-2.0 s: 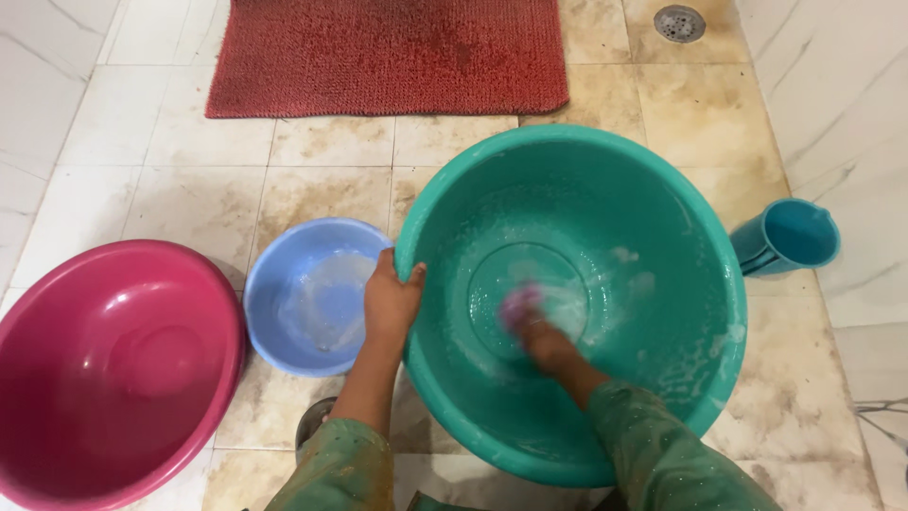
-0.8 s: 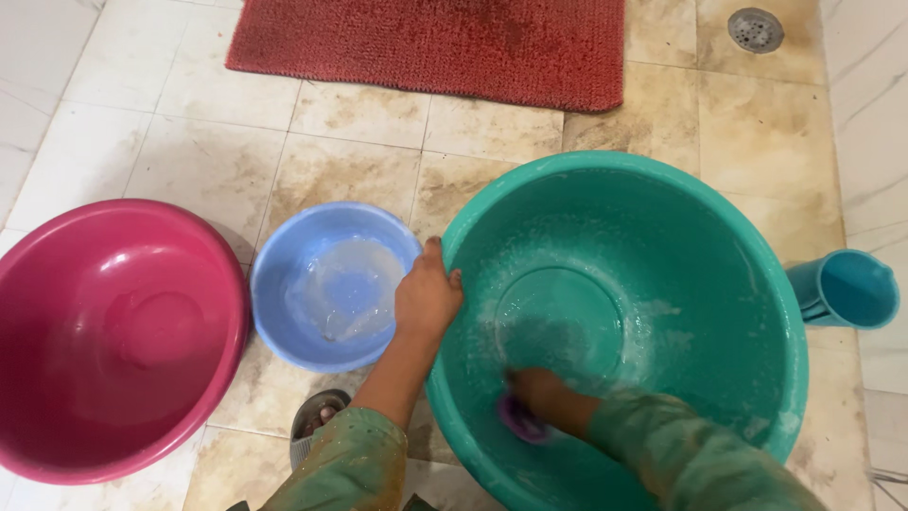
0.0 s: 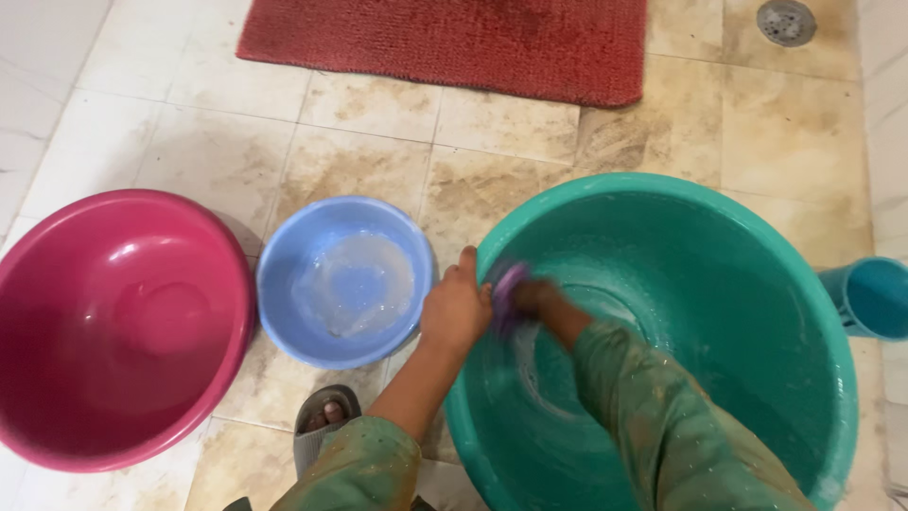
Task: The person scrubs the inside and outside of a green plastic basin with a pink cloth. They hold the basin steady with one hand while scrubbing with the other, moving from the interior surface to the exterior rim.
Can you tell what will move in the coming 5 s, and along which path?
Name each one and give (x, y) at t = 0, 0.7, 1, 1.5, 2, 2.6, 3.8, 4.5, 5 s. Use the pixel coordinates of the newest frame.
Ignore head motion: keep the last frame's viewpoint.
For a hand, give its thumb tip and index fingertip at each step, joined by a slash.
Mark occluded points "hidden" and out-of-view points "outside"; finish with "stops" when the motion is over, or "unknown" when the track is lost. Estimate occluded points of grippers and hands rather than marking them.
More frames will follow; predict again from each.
green plastic basin: (650, 358) (656, 364) (650, 356) (655, 349) (659, 351) (675, 360) (677, 353) (681, 357) (667, 366)
pink cloth: (509, 297) (572, 267) (542, 423) (611, 410) (632, 325) (537, 304) (564, 309) (560, 391) (561, 388)
left hand: (488, 288)/(468, 252) (483, 291)/(459, 251) (483, 289)/(465, 239) (481, 292)/(463, 239) (479, 291)/(462, 242) (497, 306)/(477, 252) stops
right hand: (517, 318)/(525, 318) (577, 296)/(580, 298) (524, 380)/(528, 385) (603, 389)/(606, 393) (639, 332)/(646, 342) (545, 324)/(543, 296) (563, 348)/(558, 338) (566, 373)/(567, 370) (565, 361)/(569, 367)

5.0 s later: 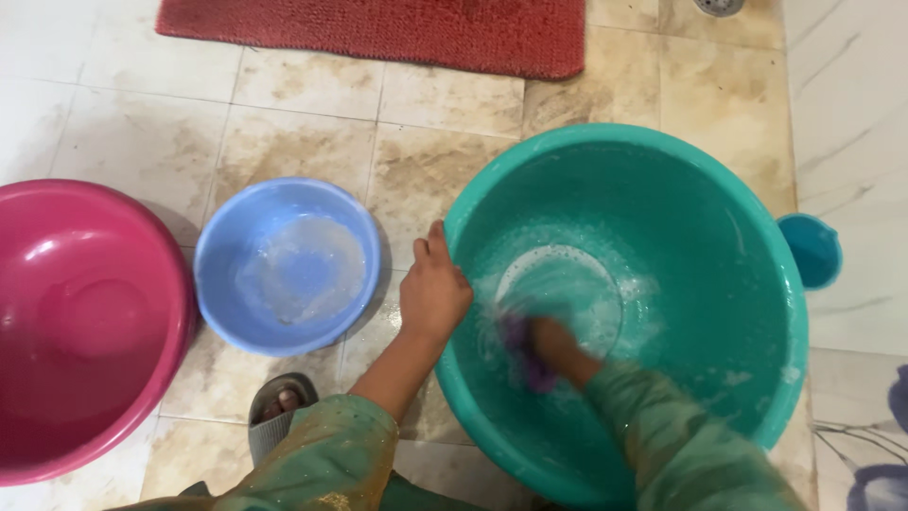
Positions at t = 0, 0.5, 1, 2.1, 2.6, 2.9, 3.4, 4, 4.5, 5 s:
pink cloth: (526, 348) (603, 274) (552, 261) (605, 342) (520, 284) (536, 265) (562, 258) (557, 254) (566, 263) (550, 271)
right hand: (529, 322)/(533, 328) (584, 286)/(610, 267) (540, 278)/(541, 255) (590, 359)/(593, 339) (540, 301)/(544, 286) (524, 287)/(511, 273) (531, 272)/(529, 263) (536, 278)/(534, 268) (558, 285)/(546, 272) (551, 301)/(532, 268)

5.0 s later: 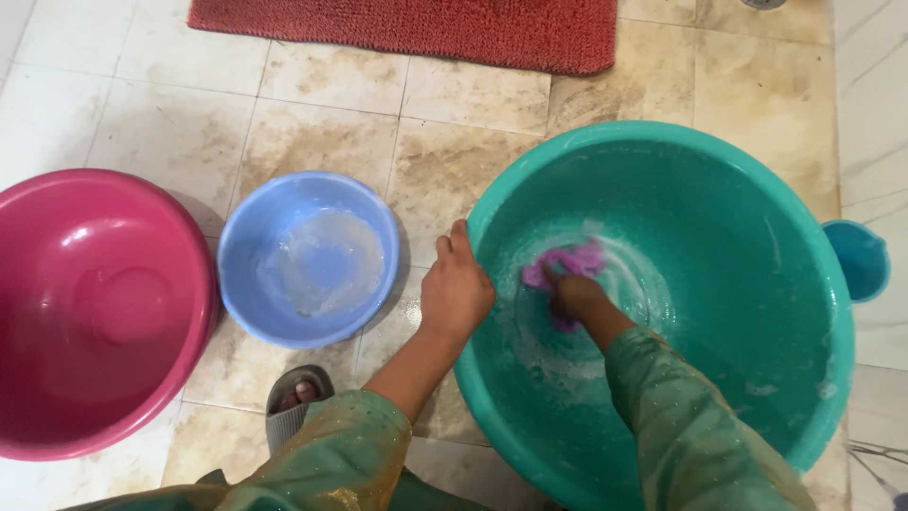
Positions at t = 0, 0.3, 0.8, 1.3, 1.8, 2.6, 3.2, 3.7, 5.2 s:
pink cloth: (566, 273) (598, 256) (588, 404) (543, 378) (547, 311) (646, 293) (544, 295) (537, 320) (568, 371)
right hand: (567, 303)/(548, 268) (592, 303)/(580, 255) (574, 393)/(578, 390) (549, 396)/(522, 365) (543, 340)/(520, 300) (634, 308)/(639, 274) (557, 315)/(557, 298) (534, 321)/(529, 293) (581, 391)/(583, 370)

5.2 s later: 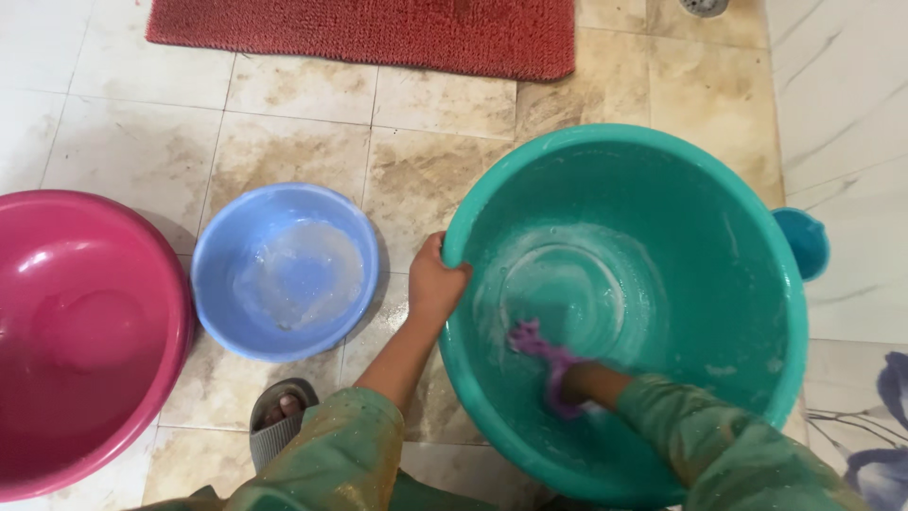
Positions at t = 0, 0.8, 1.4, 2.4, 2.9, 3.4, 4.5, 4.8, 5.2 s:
green plastic basin: (623, 312) (608, 278) (628, 259) (569, 229) (592, 244) (568, 265) (615, 262) (606, 249) (607, 261)
pink cloth: (550, 369) (573, 264) (426, 312) (419, 291) (569, 380) (622, 348) (597, 280) (482, 281) (585, 292)
left hand: (464, 266)/(449, 235) (454, 259)/(445, 190) (451, 263)/(437, 211) (420, 256)/(387, 229) (463, 271)/(404, 224) (431, 269)/(400, 242) (425, 258)/(398, 253) (428, 254)/(402, 250) (422, 263)/(398, 258)
right hand: (564, 387)/(565, 367) (616, 255)/(627, 239) (423, 277)/(420, 255) (418, 314)/(421, 271) (549, 396)/(527, 358) (591, 387)/(569, 350) (558, 304)/(565, 260) (479, 301)/(472, 279) (542, 315)/(542, 282)

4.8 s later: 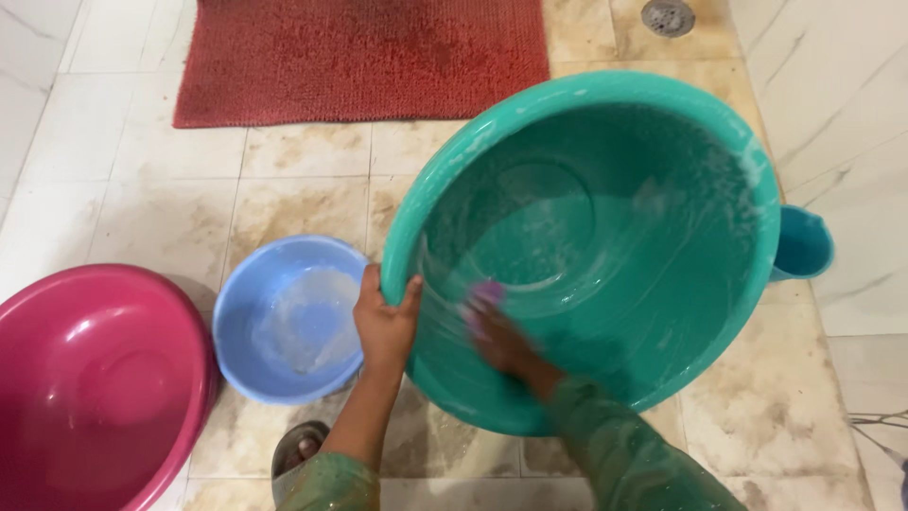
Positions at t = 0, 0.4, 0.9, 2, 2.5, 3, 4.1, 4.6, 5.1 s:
green plastic basin: (580, 253) (584, 263) (548, 265) (559, 262) (570, 315) (610, 309) (597, 309) (570, 285) (605, 291)
pink cloth: (485, 305) (588, 306) (556, 390) (555, 388) (589, 355) (477, 325) (607, 222) (571, 305) (528, 336)
left hand: (418, 275)/(396, 275) (415, 285)/(394, 284) (402, 288)/(384, 287) (433, 303)/(389, 276) (413, 293)/(382, 259) (444, 282)/(419, 240) (429, 299)/(411, 240) (423, 288)/(394, 231) (468, 292)/(441, 238)
right hand: (485, 324)/(476, 304) (551, 334)/(546, 301) (551, 427)/(526, 386) (536, 411)/(518, 372) (582, 384)/(568, 360) (488, 338)/(480, 331) (598, 247)/(595, 227) (591, 282)/(584, 274) (510, 319)/(530, 306)

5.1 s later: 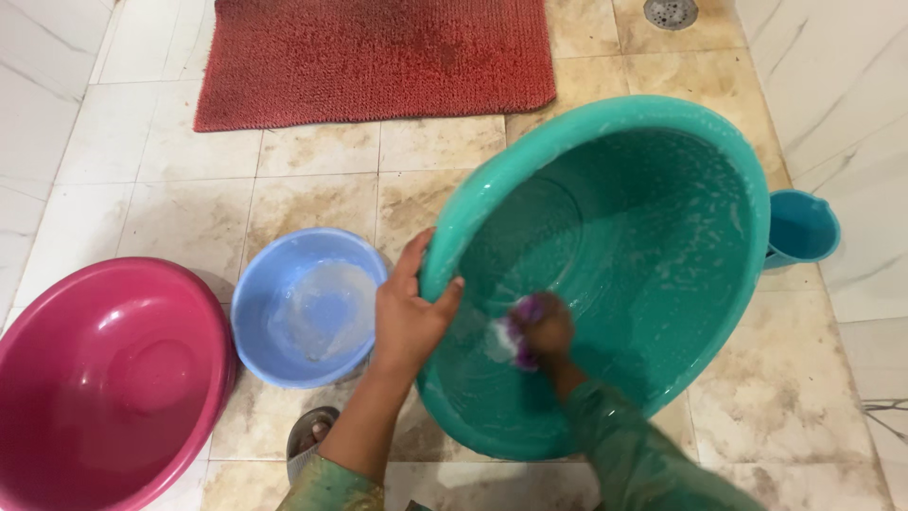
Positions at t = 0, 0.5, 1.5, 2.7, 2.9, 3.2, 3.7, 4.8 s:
green plastic basin: (590, 277) (567, 301) (555, 335) (535, 348) (539, 328) (545, 319) (545, 342) (547, 315)
pink cloth: (525, 329) (537, 296) (661, 275) (585, 289) (582, 272) (659, 235) (595, 270) (499, 318)
left hand: (458, 281)/(431, 230) (536, 323)/(494, 255) (534, 258)/(523, 240) (474, 302)/(470, 284) (467, 314)/(462, 289) (453, 311)/(448, 295) (503, 279)/(488, 261) (488, 252)/(461, 248)
right hand: (507, 313)/(527, 300) (541, 224)/(522, 234) (652, 264)/(701, 205) (494, 268)/(506, 251) (587, 217)/(597, 199) (695, 186)/(718, 165) (599, 230)/(615, 209) (491, 277)/(500, 261)

